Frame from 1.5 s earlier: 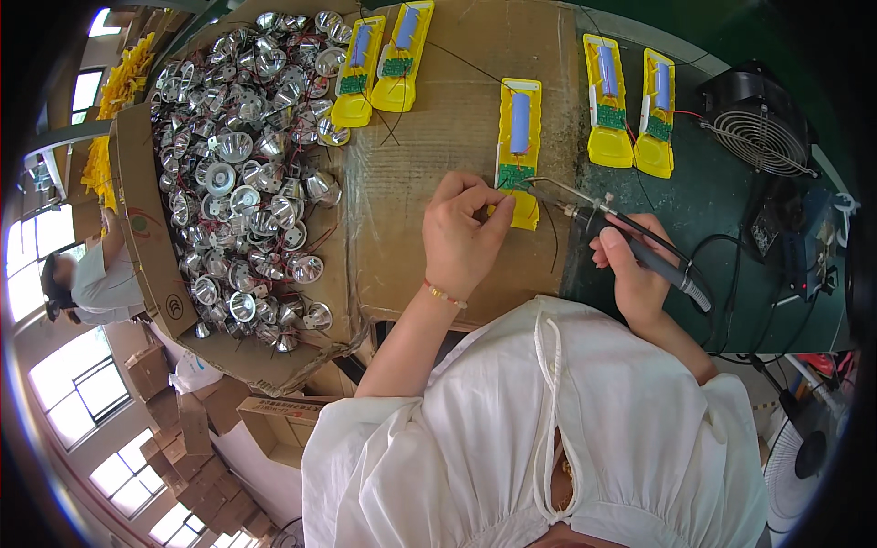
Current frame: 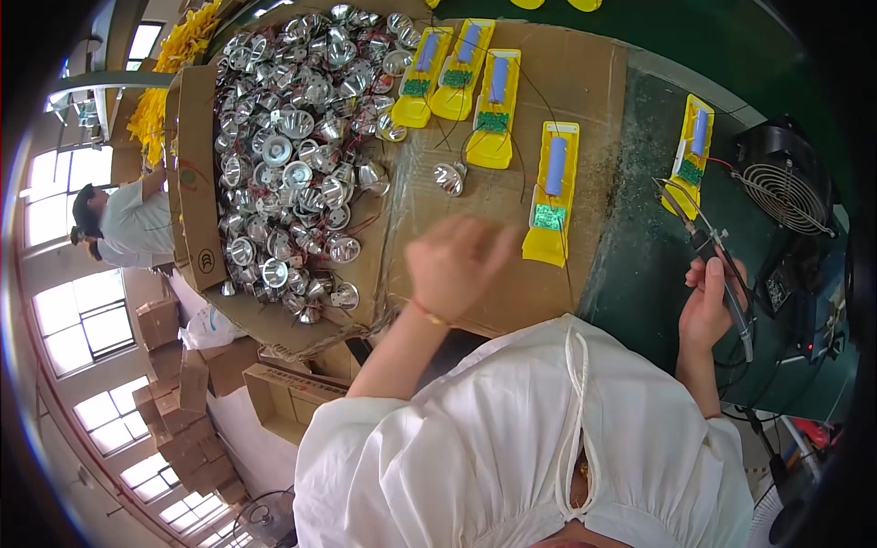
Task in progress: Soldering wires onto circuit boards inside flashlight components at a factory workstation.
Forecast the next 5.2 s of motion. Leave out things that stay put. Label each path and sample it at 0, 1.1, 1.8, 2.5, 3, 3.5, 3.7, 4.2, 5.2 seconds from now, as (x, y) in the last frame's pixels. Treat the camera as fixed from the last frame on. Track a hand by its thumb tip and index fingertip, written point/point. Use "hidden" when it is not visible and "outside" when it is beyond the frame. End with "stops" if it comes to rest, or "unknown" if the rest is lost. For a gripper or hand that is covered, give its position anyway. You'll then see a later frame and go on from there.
soldering iron: (722, 278) (656, 309) (659, 297) (656, 284) (675, 289) (696, 276) (707, 270) (708, 250) (702, 284)
yellow flashlight housing: (495, 110) (495, 110) (495, 110) (495, 110) (495, 110) (487, 85) (505, 102) (332, 136) hidden
yellow flashlight housing: (552, 192) (552, 192) (552, 192) (552, 192) (552, 192) (547, 116) (559, 127) (392, 151) hidden
left hand: (488, 223)/(481, 226) (540, 242)/(533, 243) (541, 232)/(535, 237) (542, 237)/(535, 238) (539, 238)/(532, 236) (524, 150)/(521, 149) (532, 162)/(530, 161) (364, 202)/(365, 205) (225, 48)/(217, 37)
right hand: (717, 257)/(714, 246) (626, 288)/(637, 278) (633, 279)/(640, 268) (625, 263)/(626, 256) (659, 267)/(659, 259) (678, 255)/(678, 248) (690, 252)/(688, 246) (695, 227)/(690, 223) (683, 257)/(689, 252)

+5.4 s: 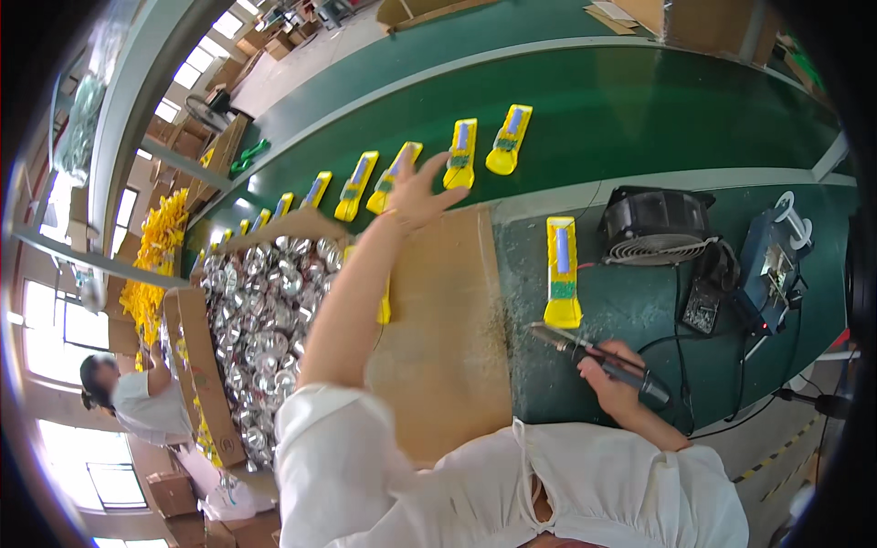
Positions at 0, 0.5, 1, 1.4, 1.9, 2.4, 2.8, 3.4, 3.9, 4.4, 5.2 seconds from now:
soldering iron: (614, 366) (626, 361) (617, 363) (594, 388) (561, 405) (537, 410) (535, 410) (530, 414) (539, 404) (533, 396) (555, 394)
yellow flashlight housing: (462, 153) (439, 232) (436, 366) stops
yellow flashlight housing: (508, 138) (476, 226) (472, 353) stops
left hand: (461, 192)/(446, 152) (456, 255)/(458, 251) (363, 374)/(339, 374) (407, 404)/(399, 390) (413, 368)/(399, 374) (433, 405)/(433, 406) (437, 400)/(435, 401) (437, 399)/(435, 402) (439, 400)/(436, 401) (437, 394)/(433, 399) (420, 393)/(413, 397)
right hand: (585, 360)/(591, 353) (591, 351)/(598, 343) (589, 354)/(591, 344) (561, 384)/(565, 371) (529, 401)/(535, 389) (508, 408)/(514, 398) (502, 408)/(511, 398) (501, 414)/(508, 401) (508, 403)/(516, 392) (505, 393)/(509, 384) (528, 387)/(531, 380)

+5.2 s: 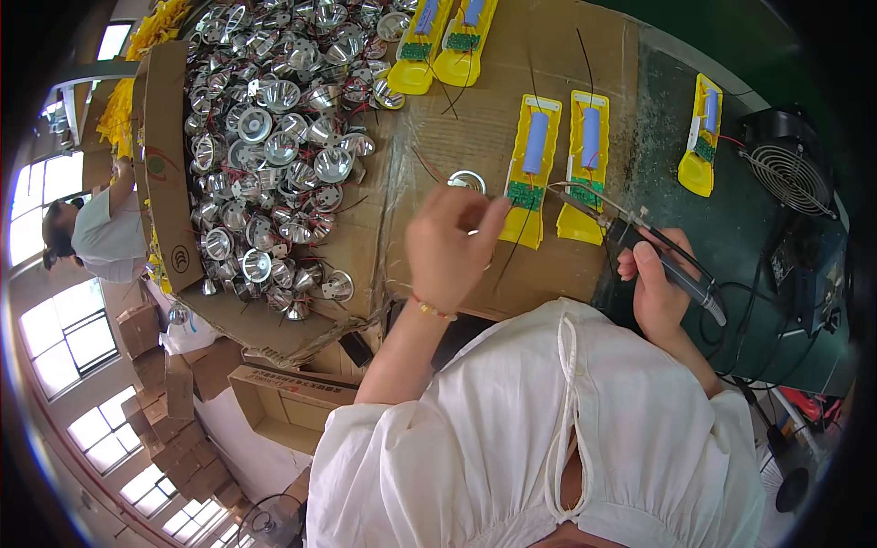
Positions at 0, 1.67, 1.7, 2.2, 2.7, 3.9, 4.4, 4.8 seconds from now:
soldering iron: (667, 264) (688, 274) (687, 272) (702, 282) (698, 283) (689, 282) (677, 300) (688, 294)
silver reflector with wires: (466, 184) (466, 184) (466, 184) (466, 184) hidden (548, 239) stops
left hand: (487, 199)/(472, 204) (560, 208)/(553, 212) (560, 208)/(553, 212) (563, 229)/(559, 218) (570, 249)/(574, 238) (559, 224)/(553, 224) (559, 225)/(553, 223) unknown
right hand: (640, 242)/(640, 235) (656, 245)/(655, 234) (656, 245)/(654, 233) (669, 251)/(669, 239) (665, 256)/(665, 245) (658, 254)/(658, 244) (645, 273)/(654, 262) (654, 269)/(663, 258)

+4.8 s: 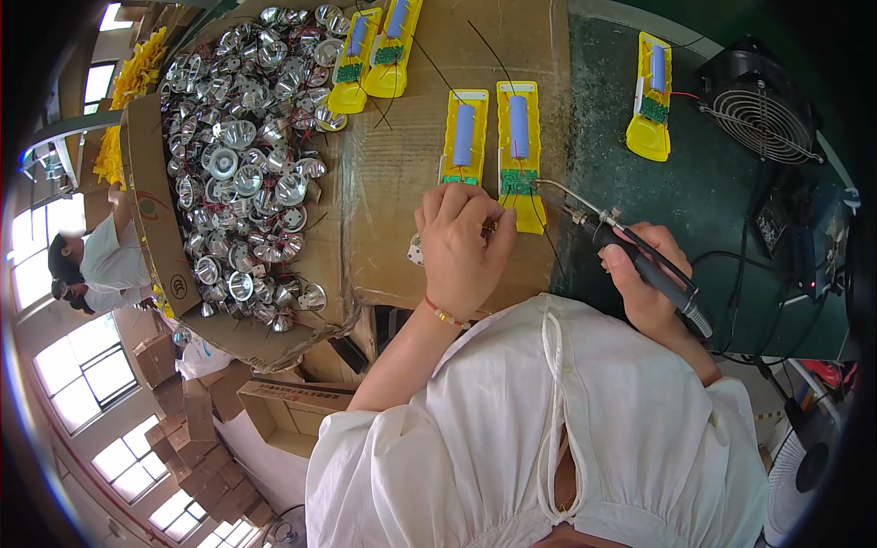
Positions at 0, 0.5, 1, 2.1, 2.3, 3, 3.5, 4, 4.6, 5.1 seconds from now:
soldering iron: (652, 271) (690, 261) (709, 227) (647, 208) (668, 228) (695, 220) (667, 239) (653, 246) (651, 246) (645, 257)
yellow flashlight housing: (463, 155) (463, 155) (440, 189) hidden hidden hidden hidden hidden hidden hidden
yellow flashlight housing: (519, 156) (519, 156) (469, 136) hidden hidden hidden hidden hidden hidden hidden
yellow flashlight housing: hidden hidden outside outside outside (467, 39) (435, 159) stops
yellow flashlight housing: hidden hidden outside outside outside (524, 47) (491, 160) stops
silver reflector with wires: (489, 238) (492, 245) (471, 232) hidden hidden hidden hidden hidden hidden hidden
right hand: (609, 248)/(619, 235) (654, 228)/(661, 216) (688, 203)/(687, 195) (613, 182)/(620, 176) (629, 194)/(637, 187) (669, 193)/(673, 190) (627, 213)/(634, 207) (610, 217)/(617, 206) (608, 223)/(615, 211) (603, 235)/(610, 223)

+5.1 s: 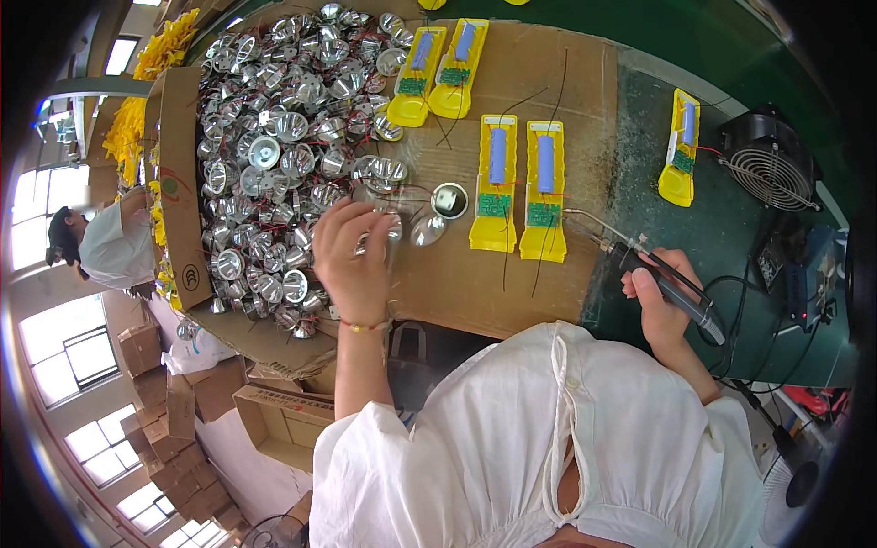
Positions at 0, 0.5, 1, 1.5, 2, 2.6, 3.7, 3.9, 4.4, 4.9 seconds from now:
soldering iron: (670, 288) (630, 277) (617, 262) (607, 254) (624, 257) (618, 263) (651, 271) (666, 282) (659, 283) (658, 287)
left hand: (384, 218)/(378, 213) (478, 230)/(473, 228) (480, 220)/(473, 224) (479, 217)/(469, 224) (480, 215)/(470, 223) (488, 219)/(480, 222) (444, 200)/(440, 192) (373, 193)/(375, 190) (528, 242)/(525, 239) (530, 244)/(527, 241)
right hand: (637, 267)/(641, 257) (593, 266)/(602, 253) (580, 247)/(584, 236) (573, 240)/(577, 230) (592, 239)/(593, 230) (580, 249)/(586, 241) (619, 251)/(622, 241) (631, 261)/(633, 251) (625, 264)/(628, 254) (624, 266)/(628, 258)

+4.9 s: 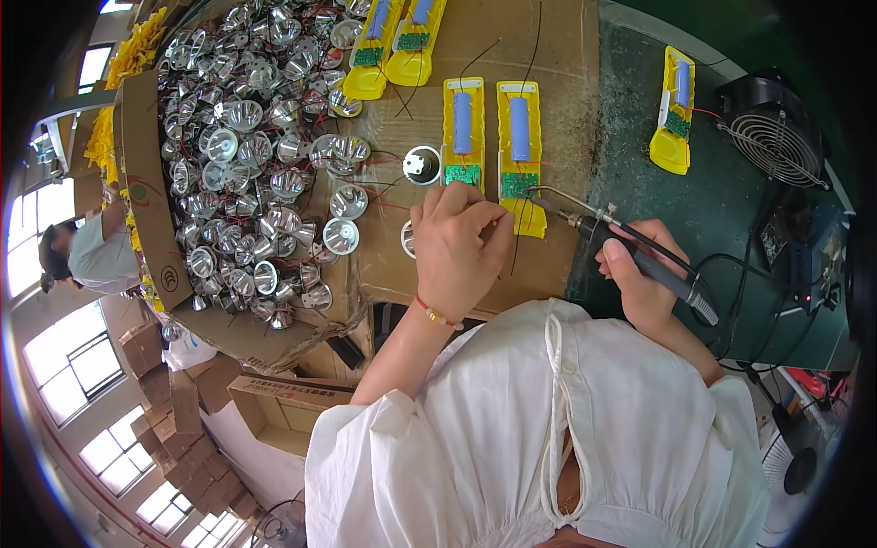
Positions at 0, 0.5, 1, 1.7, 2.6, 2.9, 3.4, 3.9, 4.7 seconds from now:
soldering iron: (650, 264) (651, 266) (661, 266) (668, 269) (643, 255) (641, 249) (664, 256) (695, 261) (696, 210)
yellow flashlight housing: (463, 148) (463, 148) (463, 148) (463, 148) (463, 148) (463, 148) (463, 148) (463, 148) (164, 114)
yellow flashlight housing: (519, 159) (519, 159) (519, 159) (519, 159) (519, 159) (519, 159) (519, 159) (519, 159) (158, 82)
left hand: (505, 218)/(501, 214) (506, 217)/(503, 214) (505, 215)/(501, 212) (475, 255)/(478, 241) (503, 207)/(497, 209) (504, 206)/(498, 208) (502, 205)/(495, 207) (511, 132)/(476, 78) (122, 63)/(106, 84)
right hand: (611, 241)/(615, 231) (609, 243)/(613, 230) (622, 242)/(626, 226) (629, 244)/(631, 231) (604, 234)/(607, 222) (603, 227)/(604, 219) (629, 231)/(628, 221) (663, 230)/(662, 223) (678, 180)/(674, 186)

